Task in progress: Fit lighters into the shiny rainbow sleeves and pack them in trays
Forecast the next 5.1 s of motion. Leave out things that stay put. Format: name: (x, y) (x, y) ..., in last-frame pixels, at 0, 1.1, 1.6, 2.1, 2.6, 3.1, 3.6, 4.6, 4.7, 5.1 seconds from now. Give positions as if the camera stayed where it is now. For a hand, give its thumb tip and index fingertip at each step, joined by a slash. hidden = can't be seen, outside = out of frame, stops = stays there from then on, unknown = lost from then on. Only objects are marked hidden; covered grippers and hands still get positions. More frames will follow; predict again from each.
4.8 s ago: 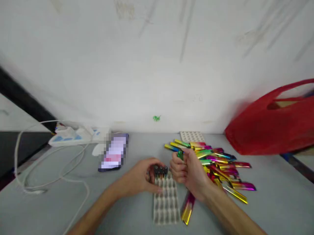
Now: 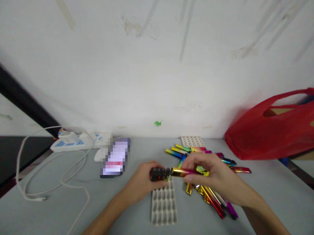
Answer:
magenta and gold lighter: (184, 173) (186, 161) (183, 165) (187, 162) (181, 164) (184, 169) (182, 170) (186, 165) (185, 167) (183, 166)
right hand: (182, 177)/(185, 175) (182, 152)/(184, 161) (182, 153)/(183, 175) (185, 151)/(189, 174) (182, 155)/(180, 173) (180, 158)/(183, 178) (178, 164)/(183, 179) (186, 155)/(189, 176) (184, 158)/(188, 177) (182, 156)/(181, 175)

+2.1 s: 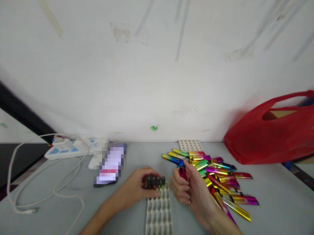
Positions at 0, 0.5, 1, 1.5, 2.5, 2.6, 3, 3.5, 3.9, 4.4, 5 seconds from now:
magenta and gold lighter: (183, 172) (176, 175) (179, 180) (178, 180) (182, 175) (181, 177) (178, 176) (177, 183) (170, 185) stops
right hand: (180, 160)/(185, 184) (177, 164)/(176, 183) (176, 168)/(179, 189) (174, 174)/(179, 189) (182, 164)/(185, 187) (180, 167)/(185, 188) (178, 165)/(177, 185) (184, 168)/(183, 182) (175, 170)/(176, 184) (172, 172)/(167, 173) (180, 175)/(169, 163)

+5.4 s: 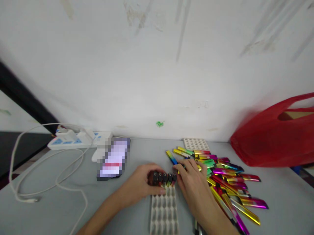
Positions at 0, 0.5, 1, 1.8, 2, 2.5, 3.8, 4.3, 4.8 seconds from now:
white plastic lighter tray: (164, 209) (164, 210) (164, 209) (164, 209) (164, 209) (164, 209) (164, 210) (167, 204) (170, 205)
magenta and gold lighter: (174, 180) (174, 179) (174, 180) (174, 179) (174, 179) (174, 179) (174, 179) (172, 173) (169, 174)
blue and gold lighter: (173, 159) (169, 163) (168, 163) (172, 164) (172, 165) (174, 165) (184, 163) (190, 164) (190, 166)
left hand: (166, 195)/(165, 179) (166, 195)/(165, 179) (167, 195)/(166, 180) (166, 195)/(166, 179) (167, 195)/(166, 179) (167, 196)/(165, 180) (167, 195)/(165, 179) (167, 187)/(163, 178) (165, 201)/(167, 170)
right hand: (179, 171)/(172, 169) (178, 173)/(170, 173) (178, 174)/(171, 176) (178, 176)/(169, 173) (178, 175)/(168, 169) (177, 175)/(169, 169) (185, 160)/(184, 160) (194, 154)/(187, 155) (196, 153)/(189, 172)

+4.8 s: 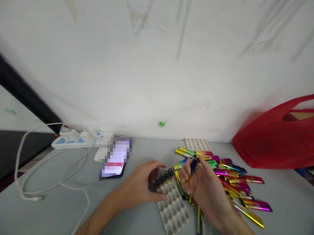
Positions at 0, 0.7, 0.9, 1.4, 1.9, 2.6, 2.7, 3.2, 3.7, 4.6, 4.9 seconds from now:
green and gold lighter: (167, 177) (161, 176) stops
magenta and gold lighter: (171, 174) (164, 173) stops
blue and gold lighter: (192, 167) (194, 169) (193, 169) (187, 172) (188, 169) (187, 173) (186, 172) (187, 172) (187, 172) (186, 175) (181, 175)
left hand: (167, 201)/(168, 170) (164, 222)/(172, 172) (164, 223)/(170, 174) (163, 222)/(169, 178) (165, 223)/(170, 180) (164, 222)/(169, 180) stops
right hand: (199, 154)/(191, 172) (198, 155)/(196, 180) (193, 158)/(194, 180) (186, 162)/(187, 182) (190, 157)/(187, 179) (185, 163)/(187, 183) (185, 162)/(187, 183) (188, 161)/(187, 182) (186, 161)/(187, 182) (184, 164)/(185, 184) (182, 166)/(173, 168)

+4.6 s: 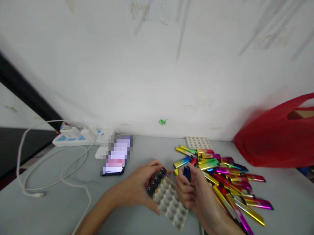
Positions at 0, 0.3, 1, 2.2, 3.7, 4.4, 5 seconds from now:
white plastic lighter tray: (169, 201) (169, 201) (169, 202) (171, 202) (171, 188) stops
magenta and gold lighter: (163, 172) (163, 172) (163, 172) (164, 172) (159, 166) stops
blue and gold lighter: (187, 173) (182, 173) (170, 177) (169, 178) (164, 169) stops
green and gold lighter: (176, 173) (176, 173) (176, 173) (183, 171) (197, 163) (187, 173) (184, 174)
left hand: (166, 221)/(170, 178) (165, 220)/(168, 179) (165, 220)/(168, 178) (165, 222)/(167, 179) (165, 207)/(167, 166) stops
right hand: (185, 162)/(186, 182) (184, 164)/(174, 166) (168, 180)/(163, 171) (180, 164)/(183, 168) (203, 152)/(194, 167) (190, 158)/(183, 177) (187, 159)/(180, 181)

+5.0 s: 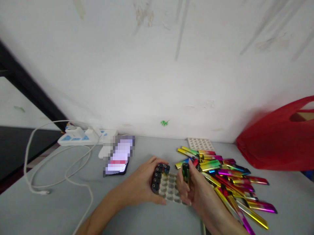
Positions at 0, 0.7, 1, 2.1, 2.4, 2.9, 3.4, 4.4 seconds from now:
green and gold lighter: (186, 174) (187, 179) (188, 177) (188, 176) (187, 178) (181, 177) (172, 182) (170, 179)
left hand: (167, 207)/(169, 166) (165, 211)/(169, 163) (163, 212)/(170, 164) (162, 210)/(165, 177) stops
right hand: (189, 160)/(182, 182) (184, 169)/(187, 190) (185, 164)/(188, 188) (185, 166)/(188, 186) (185, 164)/(177, 172) (178, 170)/(172, 171) (171, 187)/(165, 181) (172, 185)/(166, 177)

